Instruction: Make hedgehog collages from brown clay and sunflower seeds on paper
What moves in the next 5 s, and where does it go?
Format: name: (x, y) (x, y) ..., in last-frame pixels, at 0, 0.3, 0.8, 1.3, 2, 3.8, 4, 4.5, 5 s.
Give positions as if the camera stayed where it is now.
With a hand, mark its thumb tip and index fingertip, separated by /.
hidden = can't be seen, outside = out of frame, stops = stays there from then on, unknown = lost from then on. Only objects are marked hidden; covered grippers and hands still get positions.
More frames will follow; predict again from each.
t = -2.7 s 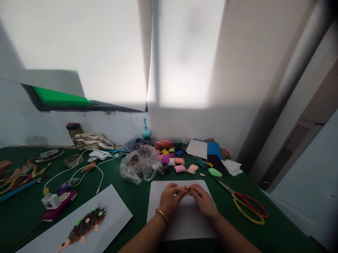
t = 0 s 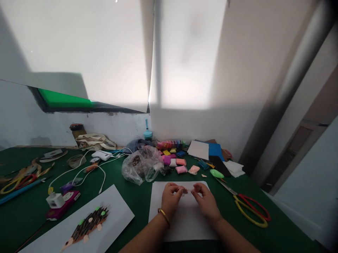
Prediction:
brown clay piece: (184, 190) (184, 190) (183, 192) (183, 190) (176, 186) hidden hidden (183, 188) (183, 187)
small clear plastic wrapper: (190, 191) (191, 191) (190, 191) (189, 192) (204, 170) (193, 158) stops
left hand: (183, 187)/(185, 190) (183, 187)/(183, 190) (188, 192)/(186, 194) (184, 189)/(183, 191) (180, 186)/(176, 178) (172, 175)/(181, 172) (177, 180)/(189, 181) (181, 182)/(184, 184) (182, 184)/(185, 188)
right hand: (193, 190)/(193, 186) (195, 188)/(193, 188) (190, 192)/(185, 191) (192, 190)/(192, 190) (207, 173)/(207, 171) (171, 210)/(164, 186) (177, 185)/(176, 169) (181, 193)/(179, 182) (184, 191)/(181, 183)

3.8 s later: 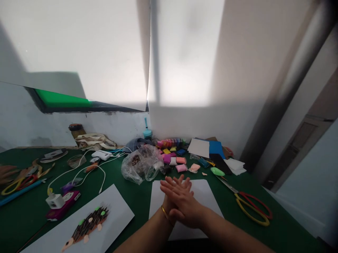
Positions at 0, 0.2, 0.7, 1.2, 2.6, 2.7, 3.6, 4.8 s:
left hand: (171, 174)/(181, 171) (177, 180)/(189, 181) (181, 182)/(184, 184) (181, 184)/(185, 188) (181, 187)/(183, 186) (183, 189)/(180, 179) (182, 188)/(183, 182) (183, 189)/(182, 182)
right hand: (170, 211)/(164, 186) (177, 185)/(175, 169) (181, 192)/(178, 181) (184, 191)/(181, 183) (183, 191)/(180, 188) (183, 190)/(181, 189) (183, 190)/(183, 192) (185, 190)/(184, 190)

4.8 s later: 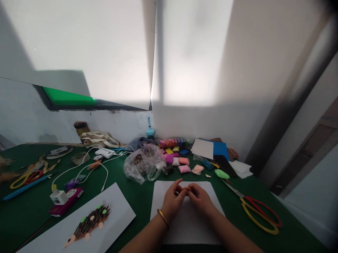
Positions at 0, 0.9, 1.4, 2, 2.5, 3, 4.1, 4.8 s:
left hand: (185, 190)/(185, 183) (188, 194)/(184, 181) (186, 192)/(186, 186) (184, 190)/(186, 192) (182, 187)/(185, 186) (179, 185)/(182, 181) (183, 189)/(183, 189) (185, 191)/(183, 182)

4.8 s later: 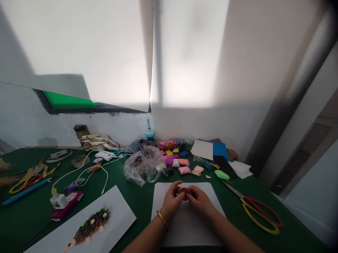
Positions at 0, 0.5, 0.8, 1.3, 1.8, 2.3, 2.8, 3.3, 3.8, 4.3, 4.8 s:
left hand: (185, 193)/(183, 184) (186, 192)/(182, 185) (185, 192)/(183, 189) (185, 191)/(184, 187) (182, 191)/(182, 190) (184, 191)/(184, 192) (184, 191)/(184, 188) (185, 193)/(187, 185) (183, 190)/(185, 186) (186, 194)/(185, 188) (183, 190)/(182, 190)
right hand: (186, 194)/(185, 195) (186, 195)/(186, 197) (185, 197)/(184, 197) (187, 192)/(187, 195) (186, 196)/(185, 197) (185, 194)/(185, 195) (187, 194)/(186, 196) (188, 195)/(187, 197) (186, 195)/(186, 197) (189, 189)/(187, 191) (187, 193)/(186, 185)

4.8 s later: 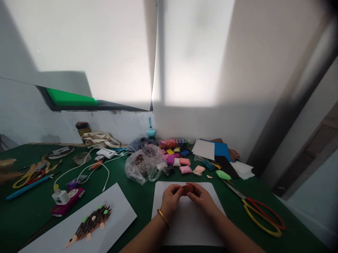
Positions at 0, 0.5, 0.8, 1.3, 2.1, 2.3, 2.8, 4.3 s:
left hand: (184, 189)/(183, 189) (185, 190)/(187, 190) (188, 193)/(187, 189) (183, 188)/(182, 182) (186, 192)/(185, 191) (185, 190)/(186, 189) (185, 190)/(185, 190) (186, 191)/(183, 189)
right hand: (188, 193)/(187, 184) (188, 193)/(186, 187) (190, 189)/(188, 191) (188, 191)/(187, 188) (188, 194)/(186, 190) (188, 192)/(187, 190) (190, 190)/(187, 191) (186, 196)/(184, 190)

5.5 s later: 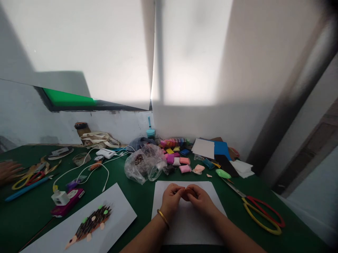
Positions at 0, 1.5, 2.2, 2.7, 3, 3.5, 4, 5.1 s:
left hand: (184, 189)/(185, 191) (185, 190)/(185, 188) (180, 185)/(182, 183) (184, 189)/(184, 189) (181, 186)/(182, 183) (183, 188)/(184, 184) (185, 190)/(185, 187) (182, 186)/(182, 186)

